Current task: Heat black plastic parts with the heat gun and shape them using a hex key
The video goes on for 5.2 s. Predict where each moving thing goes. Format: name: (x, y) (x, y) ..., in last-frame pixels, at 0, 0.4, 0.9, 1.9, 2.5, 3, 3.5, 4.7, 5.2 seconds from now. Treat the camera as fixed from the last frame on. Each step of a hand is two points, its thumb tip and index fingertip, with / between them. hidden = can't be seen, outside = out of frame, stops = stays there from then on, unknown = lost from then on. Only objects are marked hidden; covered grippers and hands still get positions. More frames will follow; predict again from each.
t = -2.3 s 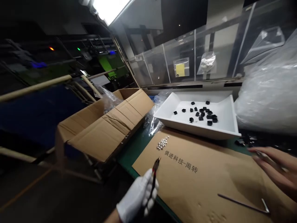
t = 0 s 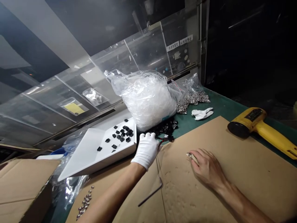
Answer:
red and black pliers: (161, 141) (161, 139) (163, 141) (161, 192) (149, 191) (140, 185) (139, 190) stops
cream-handled cutters: (194, 159) (193, 159) (193, 159) (200, 164) (200, 164) (200, 164) hidden hidden hidden
yellow heat gun: (253, 121) (253, 121) (253, 121) (253, 121) (244, 141) (237, 155) (227, 174) (221, 173) (221, 173)
black plastic part: hidden (171, 138) (170, 139) (164, 173) (152, 172) (146, 168) (144, 173) stops
left hand: (162, 145)/(156, 146) (163, 141)/(156, 141) (165, 143)/(158, 143) (157, 193)/(169, 201) (145, 194)/(156, 197) (141, 188)/(147, 186) (137, 191)/(145, 193) stops

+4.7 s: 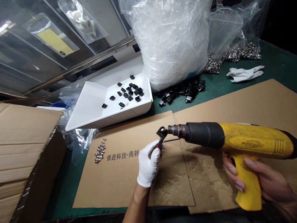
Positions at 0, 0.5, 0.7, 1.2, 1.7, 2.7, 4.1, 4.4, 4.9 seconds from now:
red and black pliers: (157, 146) (157, 146) (154, 147) (152, 152) stops
yellow heat gun: (237, 140) (236, 140) (236, 140) (233, 140) (234, 138) (234, 137) (235, 136) (237, 135) (238, 134)
black plastic part: (162, 133) (161, 132) (158, 133) (159, 138) stops
left hand: (158, 148)/(163, 148) (157, 148)/(163, 148) (150, 148)/(160, 148) (150, 152)/(158, 156) (150, 153)/(157, 156) stops

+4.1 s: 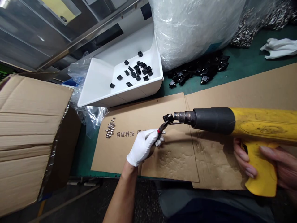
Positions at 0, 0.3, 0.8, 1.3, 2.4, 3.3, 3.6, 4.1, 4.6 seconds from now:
red and black pliers: (160, 131) (160, 131) (160, 131) (160, 131) (162, 131) (163, 135) (163, 134) (165, 135) (165, 135)
left hand: (158, 132)/(164, 135) (159, 132)/(164, 135) (159, 132)/(164, 136) (159, 133)/(164, 136) (161, 133)/(165, 139) (165, 138)/(163, 131) stops

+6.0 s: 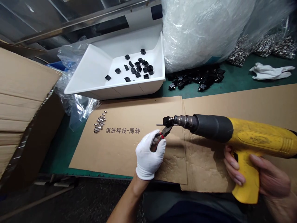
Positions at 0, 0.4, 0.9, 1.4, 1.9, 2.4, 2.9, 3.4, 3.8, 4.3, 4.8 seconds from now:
red and black pliers: (161, 136) (161, 136) (161, 137) (161, 138) (161, 139) (158, 140) (157, 141) (156, 141) (156, 141) (156, 138) (163, 139)
yellow heat gun: (242, 134) (242, 135) (242, 135) (244, 135) (245, 136) (250, 136) (251, 136) (247, 137) (247, 136) (250, 136) (254, 137)
black plastic part: (168, 121) (168, 122) (169, 123) (169, 124) (168, 124) (167, 126) (165, 130) (166, 130) (167, 132) (162, 124) (165, 124)
left hand: (163, 140)/(159, 132) (163, 141)/(159, 132) (163, 141)/(159, 132) (163, 142)/(160, 133) (162, 143)/(160, 133) (159, 143)/(163, 137) (155, 140)/(162, 147) (155, 140)/(162, 146) (155, 142)/(163, 147) (155, 139)/(163, 142) (170, 141)/(163, 135)

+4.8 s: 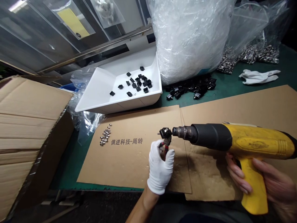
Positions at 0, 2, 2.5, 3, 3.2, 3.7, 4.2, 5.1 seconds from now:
red and black pliers: (165, 147) hidden (153, 142) (146, 153) (153, 168) (156, 175) (161, 172) (160, 171)
yellow heat gun: (241, 141) outside outside (282, 132) stops
metal hex key: (172, 134) (172, 134) (172, 134) (172, 134) (172, 134) (165, 132) (190, 142) (182, 151)
black plastic part: (165, 133) hidden (148, 130) (141, 139) (150, 152) (156, 159) (165, 156) (162, 157)
right hand: (250, 159)/(231, 159) outside outside (219, 142)/(212, 135) (178, 138)/(170, 136) (172, 137)/(168, 138) (194, 148)/(189, 143) (190, 159)/(178, 148)

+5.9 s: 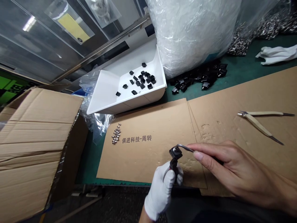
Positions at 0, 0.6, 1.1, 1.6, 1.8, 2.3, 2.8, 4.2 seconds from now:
red and black pliers: (173, 167) (174, 162) (174, 161) (176, 160) (177, 161) (181, 160) (186, 158) (186, 159)
metal hex key: (191, 150) (189, 148) (186, 148) (188, 150) (191, 149) (198, 147) (206, 145) (212, 146)
black plastic part: (175, 152) (175, 148) (174, 146) (175, 145) (177, 146) (182, 146) (189, 145) (192, 146)
left hand: (173, 169)/(182, 179) (172, 163)/(184, 177) (172, 162)/(184, 174) (175, 161)/(187, 175) (176, 161)/(188, 174) (182, 163)/(189, 178) (190, 163)/(191, 176) (191, 163)/(188, 176)
right hand: (198, 156)/(181, 147) (192, 155)/(181, 146) (190, 155)/(180, 149) (189, 161)/(180, 154) (193, 161)/(183, 155) (203, 159)/(192, 152) (215, 150)/(201, 149) (221, 149)/(216, 153)

